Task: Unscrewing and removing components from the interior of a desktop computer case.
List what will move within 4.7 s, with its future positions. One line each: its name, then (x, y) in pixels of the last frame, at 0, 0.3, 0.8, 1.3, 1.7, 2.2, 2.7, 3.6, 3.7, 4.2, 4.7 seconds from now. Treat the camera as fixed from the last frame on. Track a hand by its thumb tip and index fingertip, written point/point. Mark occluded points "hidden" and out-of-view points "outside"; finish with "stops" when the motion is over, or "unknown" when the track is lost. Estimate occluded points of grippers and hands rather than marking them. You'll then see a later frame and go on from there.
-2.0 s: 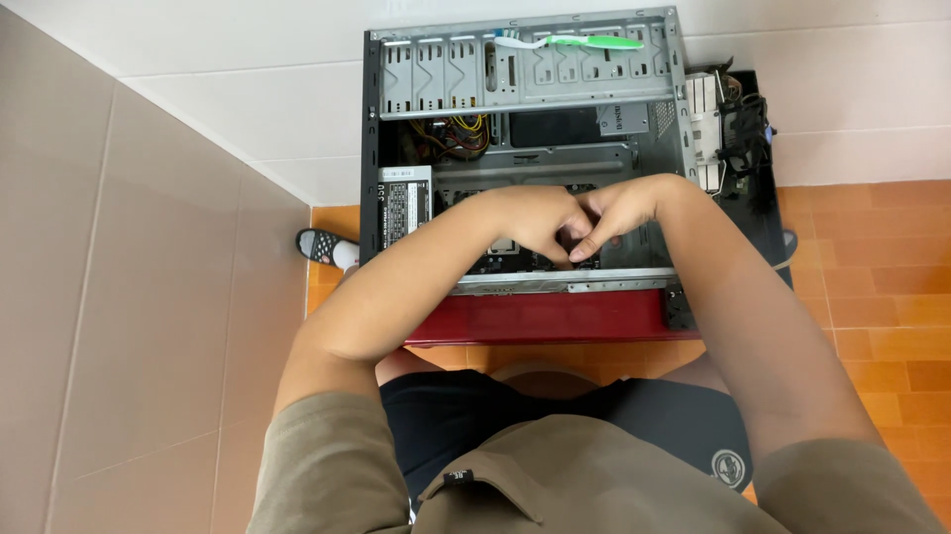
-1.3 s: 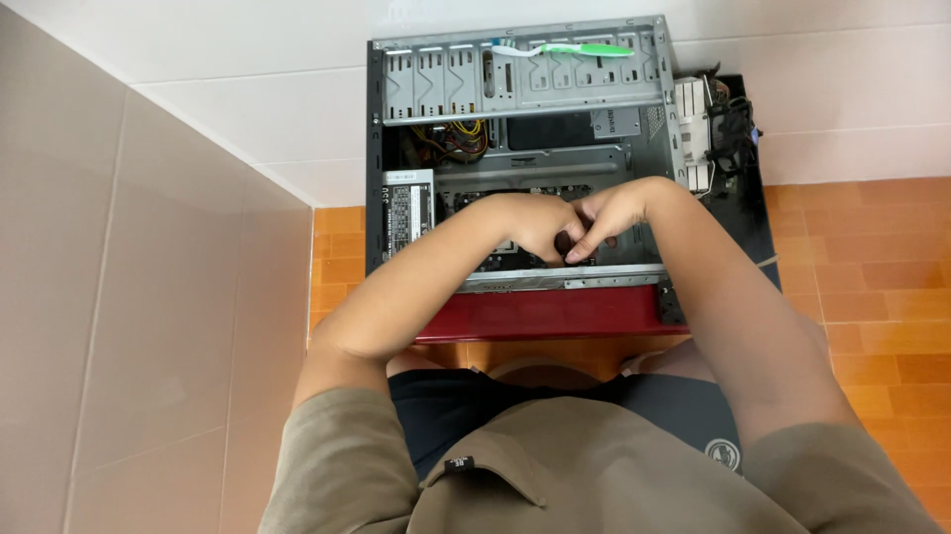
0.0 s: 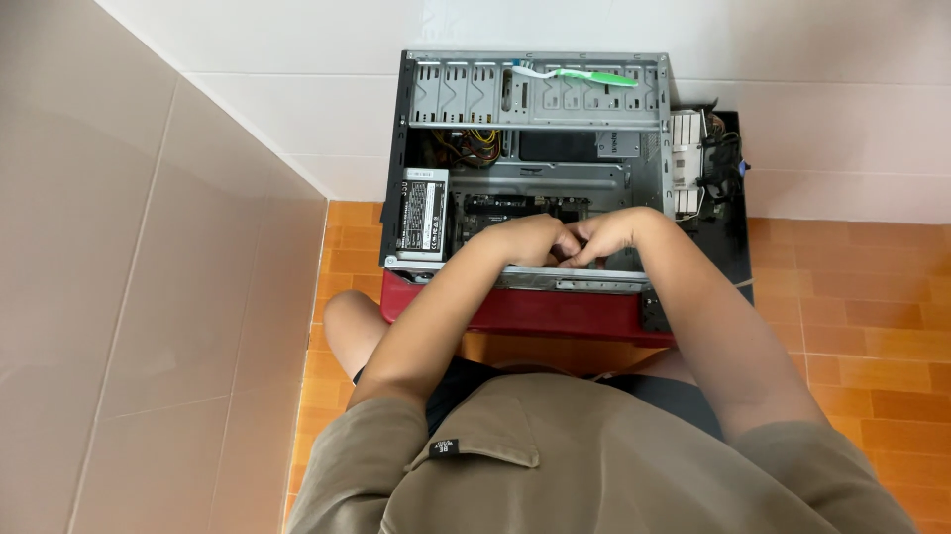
left hand: (554, 269)/(571, 270) (562, 277)/(570, 263) (556, 269)/(574, 267) (558, 281)/(566, 273) (558, 279)/(570, 273) (565, 273)/(559, 264) (564, 274)/(552, 270) (553, 274)/(545, 275) (553, 275)/(546, 274) (571, 268)/(550, 262) (563, 263)/(550, 263)
right hand: (562, 272)/(570, 257) (559, 269)/(562, 258) (562, 270)/(569, 258) (559, 276)/(572, 266) (564, 281)/(572, 265) (553, 277)/(559, 266) (553, 276)/(549, 259) (555, 283)/(557, 267) (555, 286)/(550, 268) (546, 267)/(540, 257) (551, 270)/(543, 253)

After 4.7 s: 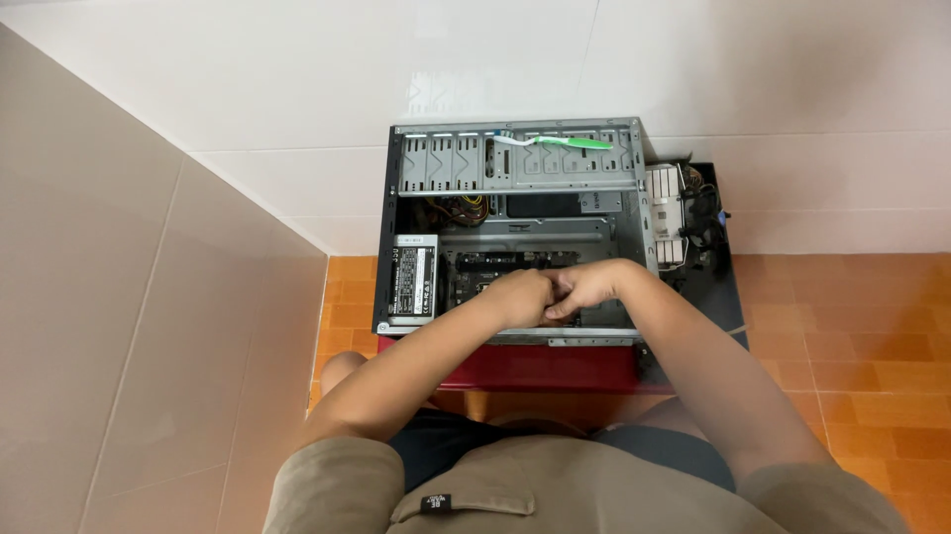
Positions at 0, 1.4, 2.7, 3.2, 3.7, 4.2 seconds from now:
black-handled screwdriver: (556, 292) (556, 294) (549, 306) (561, 252) (805, 324) (691, 356)
left hand: (552, 316)/(540, 316) (552, 318)/(538, 312) (536, 178)/(541, 167) (529, 204)/(531, 183) (530, 193)/(532, 171) (529, 191)/(530, 175)
right hand: (542, 323)/(535, 305) (544, 320)/(544, 305) (539, 292)/(533, 300) (557, 241)/(547, 254) (766, 315)/(779, 318) (678, 361)/(685, 355)

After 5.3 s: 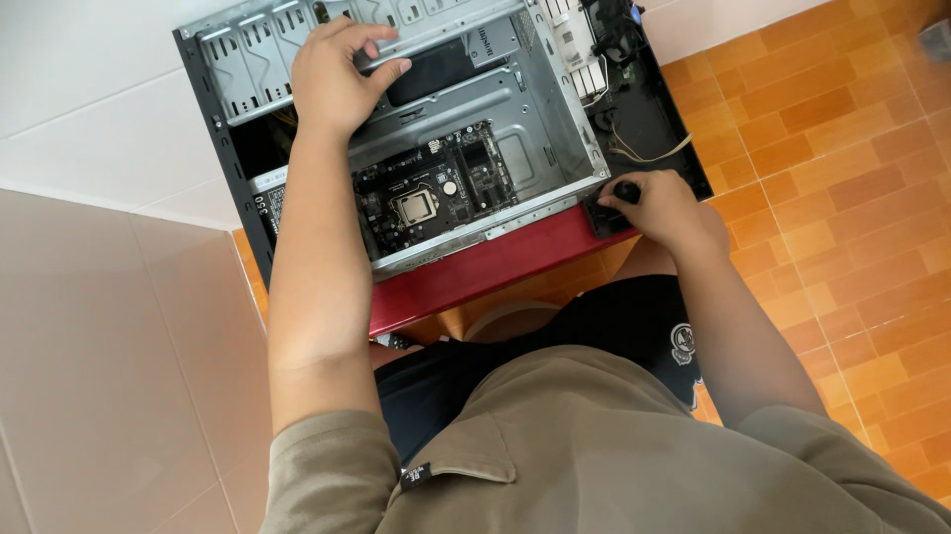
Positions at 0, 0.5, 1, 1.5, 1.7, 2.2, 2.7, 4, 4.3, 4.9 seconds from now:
black-handled screwdriver: (626, 193) (622, 198) (624, 189) outside (463, 40) (442, 52) (451, 95) (456, 102) (460, 108) (450, 110)
left hand: (399, 64)/(391, 40) (400, 65)/(392, 41) (401, 65)/(393, 40) (397, 59)/(385, 42) (397, 61)/(384, 47) (387, 123)/(423, 111) (356, 149)/(361, 149) (370, 131)/(358, 133) (430, 152)/(427, 142) (404, 146)/(400, 135)
right hand: (611, 203)/(608, 196) (616, 208)/(610, 195) (615, 195)/(618, 184) outside/(550, 5) outside/(450, 3) (399, 35)/(397, 45) (442, 118)/(461, 113) (460, 130)/(464, 129) (461, 133)/(462, 135) (410, 126)/(413, 121)

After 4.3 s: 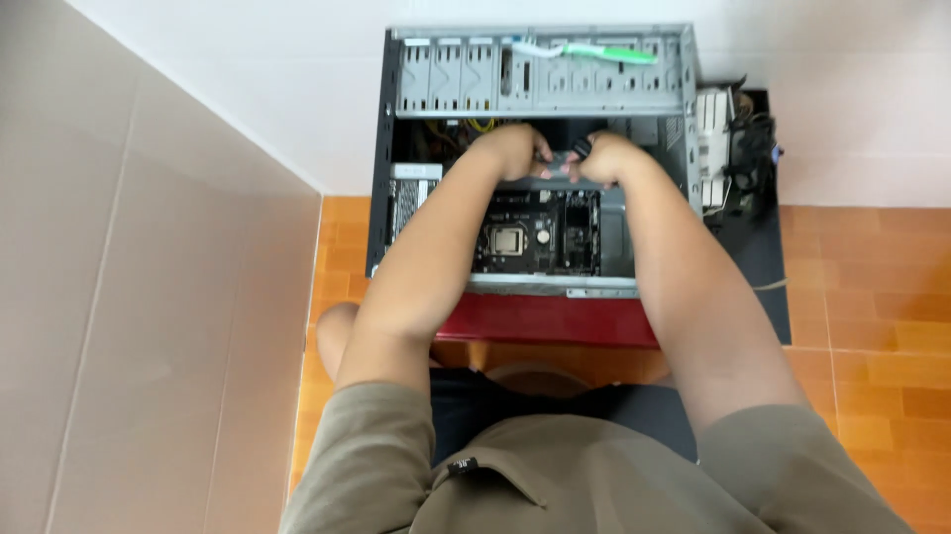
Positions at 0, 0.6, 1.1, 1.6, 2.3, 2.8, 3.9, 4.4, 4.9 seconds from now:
black-handled screwdriver: (582, 150) (591, 147) (593, 136) (597, 133) (592, 97) stops
small metal screw: hidden (543, 148) (547, 126) (548, 119) (544, 118) (546, 114) (542, 112) stops
left hand: (546, 176)/(545, 166) (543, 160)/(543, 150) (543, 137)/(551, 123) (543, 122)/(553, 115) (537, 124)/(548, 119) (537, 122)/(543, 118) (530, 112)/(540, 119) stops
right hand: (574, 172)/(573, 173) (551, 146)/(554, 144) (553, 124)/(559, 128) (554, 117)/(558, 119) (640, 42)/(591, 79) (634, 49)/(598, 78) (623, 56)/(593, 81) (619, 63)/(590, 80) (618, 65)/(588, 82)

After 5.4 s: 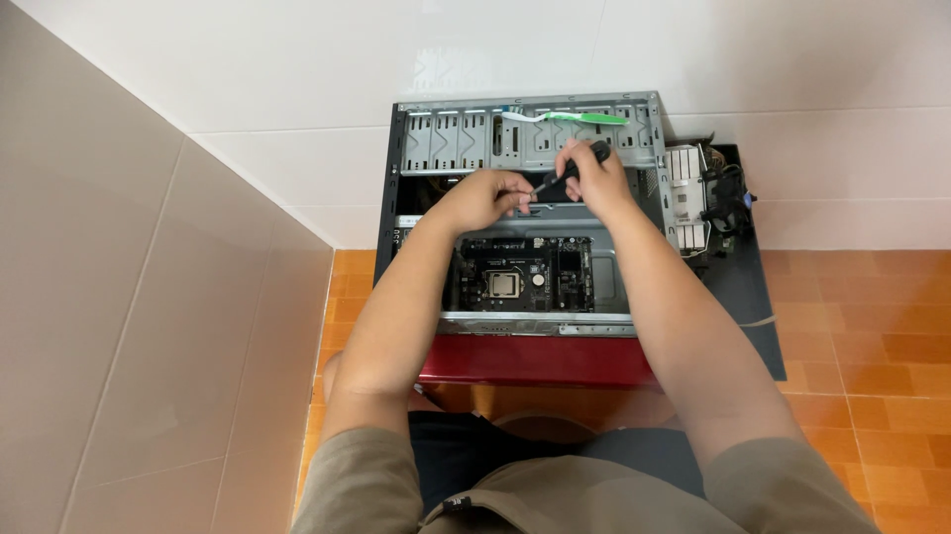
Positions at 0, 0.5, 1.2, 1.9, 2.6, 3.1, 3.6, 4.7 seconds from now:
black-handled screwdriver: (572, 169) (540, 211) (508, 269) (519, 295) (510, 309) (508, 326) (507, 331) (490, 315)
small metal screw: (532, 194) (525, 241) hidden hidden hidden hidden hidden hidden
left hand: (524, 199)/(531, 200) (518, 247)/(524, 241) (502, 302)/(498, 287) (495, 313)/(501, 308) (485, 307)/(495, 304) (493, 329)/(503, 322) (501, 329)/(504, 322) (510, 238)/(517, 244)
right hand: (571, 141)/(557, 169) (535, 180)/(535, 214) (500, 233)/(502, 269) (525, 309)/(509, 298) (517, 325)/(493, 314) (508, 336)/(495, 327) (512, 340)/(495, 333) (501, 323)/(483, 323)

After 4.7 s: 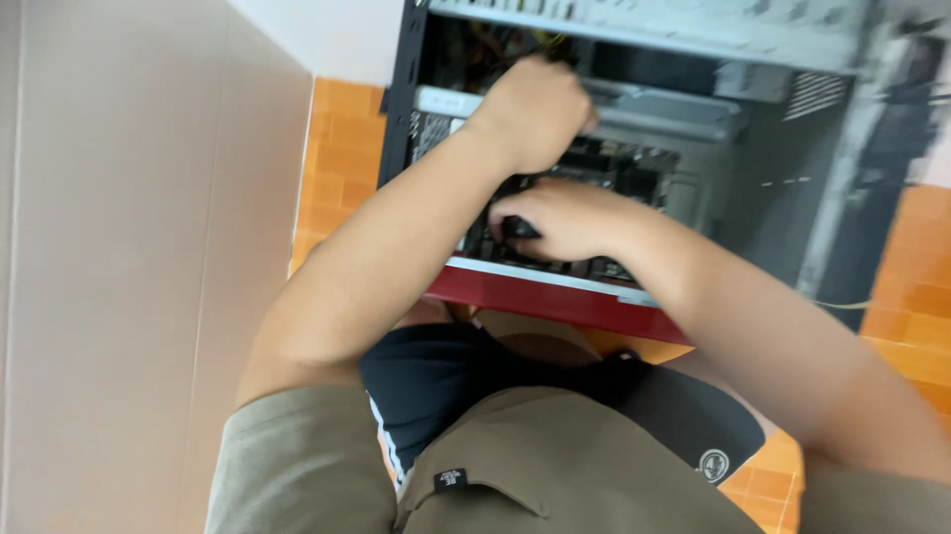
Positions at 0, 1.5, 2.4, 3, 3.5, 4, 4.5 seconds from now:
black-handled screwdriver: (516, 228) (515, 201) (518, 187) (526, 189) (527, 193) (530, 189) (528, 180)
left hand: (564, 121)/(572, 130) outside outside stops
right hand: (528, 242)/(506, 237) (508, 232)/(525, 203) (510, 203)/(521, 200) (507, 200)/(523, 209) (512, 193)/(540, 206) (521, 202)/(522, 191) (515, 194)/(536, 184)

